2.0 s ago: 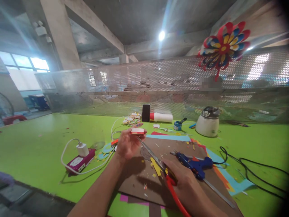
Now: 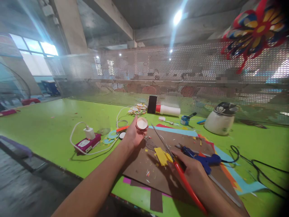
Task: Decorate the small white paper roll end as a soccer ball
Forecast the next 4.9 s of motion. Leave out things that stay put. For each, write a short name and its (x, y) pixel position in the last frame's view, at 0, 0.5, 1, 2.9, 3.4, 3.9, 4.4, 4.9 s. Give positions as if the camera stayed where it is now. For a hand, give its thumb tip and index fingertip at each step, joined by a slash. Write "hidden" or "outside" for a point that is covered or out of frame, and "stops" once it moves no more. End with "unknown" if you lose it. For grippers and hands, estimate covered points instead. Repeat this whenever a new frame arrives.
white paper roll end with red rim: (142, 124) (145, 125) hidden hidden (157, 140) (149, 130) (152, 132) (150, 133)
large red and yellow scissors: (175, 162) (192, 149) (254, 179) (263, 193) stops
yellow paper piece: (161, 156) (161, 156) (161, 156) (161, 156) (161, 156) (161, 156) (161, 156) (157, 163)
left hand: (139, 114)/(144, 121) (152, 124)/(146, 122) unknown
right hand: (172, 162)/(164, 155) (183, 148)/(183, 140) (249, 176)/(241, 164) (198, 168)/(198, 153) (199, 157)/(199, 148) (188, 162)/(187, 156) (182, 171)/(182, 170) (169, 155)/(164, 151)

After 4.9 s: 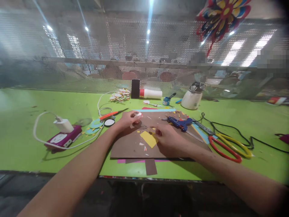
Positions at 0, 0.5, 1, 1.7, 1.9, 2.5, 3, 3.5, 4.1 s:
yellow paper piece: (149, 139) hidden hidden (172, 132) stops
left hand: (144, 117)/(140, 117) (140, 113)/(140, 114) (140, 111)/(136, 115) (143, 115)/(139, 117) stops

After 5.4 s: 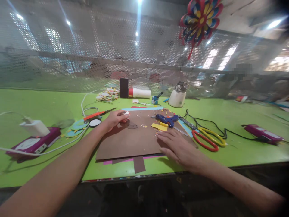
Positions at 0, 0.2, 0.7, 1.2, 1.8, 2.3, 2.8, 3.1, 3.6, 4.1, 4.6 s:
white paper roll end with red rim: (126, 114) (126, 113) (125, 114) (128, 116) (146, 134) (144, 134) (145, 134) (145, 134) (145, 131) (144, 132) (165, 132)
left hand: (132, 114)/(128, 117) (132, 114)/(128, 116) (132, 115)/(129, 116) (134, 123)/(133, 117) (149, 149)/(149, 130) (141, 143)/(142, 134) (145, 148)/(143, 135) (144, 149)/(144, 134) (142, 147)/(143, 135) (142, 140)/(141, 133) (140, 135)/(140, 129)
right hand: (157, 149)/(155, 138) (155, 152)/(152, 141) (140, 140)/(142, 135) (142, 131)/(145, 137) (152, 121)/(152, 127) (152, 123)/(148, 126) (149, 129)/(142, 129) (149, 128)/(143, 130) (148, 128)/(145, 133) (152, 138)/(150, 136) (164, 156)/(162, 158)

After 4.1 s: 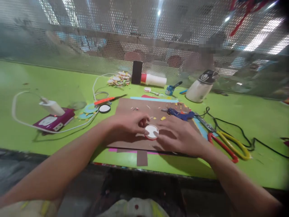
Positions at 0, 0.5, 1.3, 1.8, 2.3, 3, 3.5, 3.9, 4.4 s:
white paper roll end with red rim: (151, 132) (176, 135) (160, 137) (154, 138) stops
magenta paper sheet: (131, 152) (131, 152) (131, 152) (131, 152) (131, 152) (131, 152) (148, 146) (150, 140) hidden
left hand: (148, 135)/(148, 126) (147, 129)/(148, 122) (135, 154)/(136, 150) unknown
right hand: (159, 136)/(157, 133) (170, 156)/(167, 157) (153, 137)/(152, 122) (171, 154)/(173, 151) (174, 147)/(169, 142) (163, 168)/(165, 154) (171, 155)/(169, 159) (174, 142)/(172, 145) (160, 162)/(160, 160)

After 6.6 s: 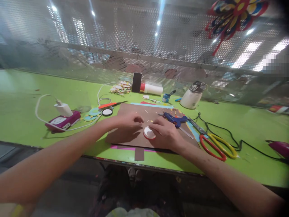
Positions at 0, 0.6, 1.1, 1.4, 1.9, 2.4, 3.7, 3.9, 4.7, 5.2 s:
small red paper hexagon: (151, 141) (151, 141) (151, 144) (153, 147) (153, 147) (151, 147) (151, 145) (151, 145) (151, 143) (151, 141)
left hand: (142, 127)/(143, 127) (147, 137)/(151, 129) (152, 139)/(151, 131) stops
right hand: (151, 133)/(150, 133) (161, 124)/(159, 124) (154, 139)/(153, 139) (155, 136)/(154, 137) (154, 136)/(151, 134) (152, 142)/(148, 132) (153, 140)/(148, 135) (154, 140)/(149, 134) (153, 140)/(149, 137) (153, 141)/(149, 134)

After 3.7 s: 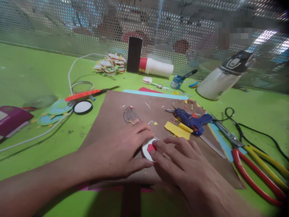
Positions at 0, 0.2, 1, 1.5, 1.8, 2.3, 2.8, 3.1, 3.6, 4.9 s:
left hand: (155, 161)/(153, 145) (155, 160)/(153, 144) (155, 161)/(152, 145) (153, 161)/(152, 145) (153, 161)/(152, 145) (154, 160)/(152, 145) (153, 161)/(153, 145) (153, 161)/(152, 145) (153, 165)/(154, 137) (153, 160)/(151, 143)
right hand: (157, 173)/(148, 154) (160, 174)/(150, 153) (158, 173)/(149, 159) (157, 173)/(150, 154) (157, 173)/(149, 153) (156, 172)/(149, 154) (155, 171)/(149, 153) (154, 173)/(149, 153) (153, 171)/(151, 152) (162, 169)/(157, 156)

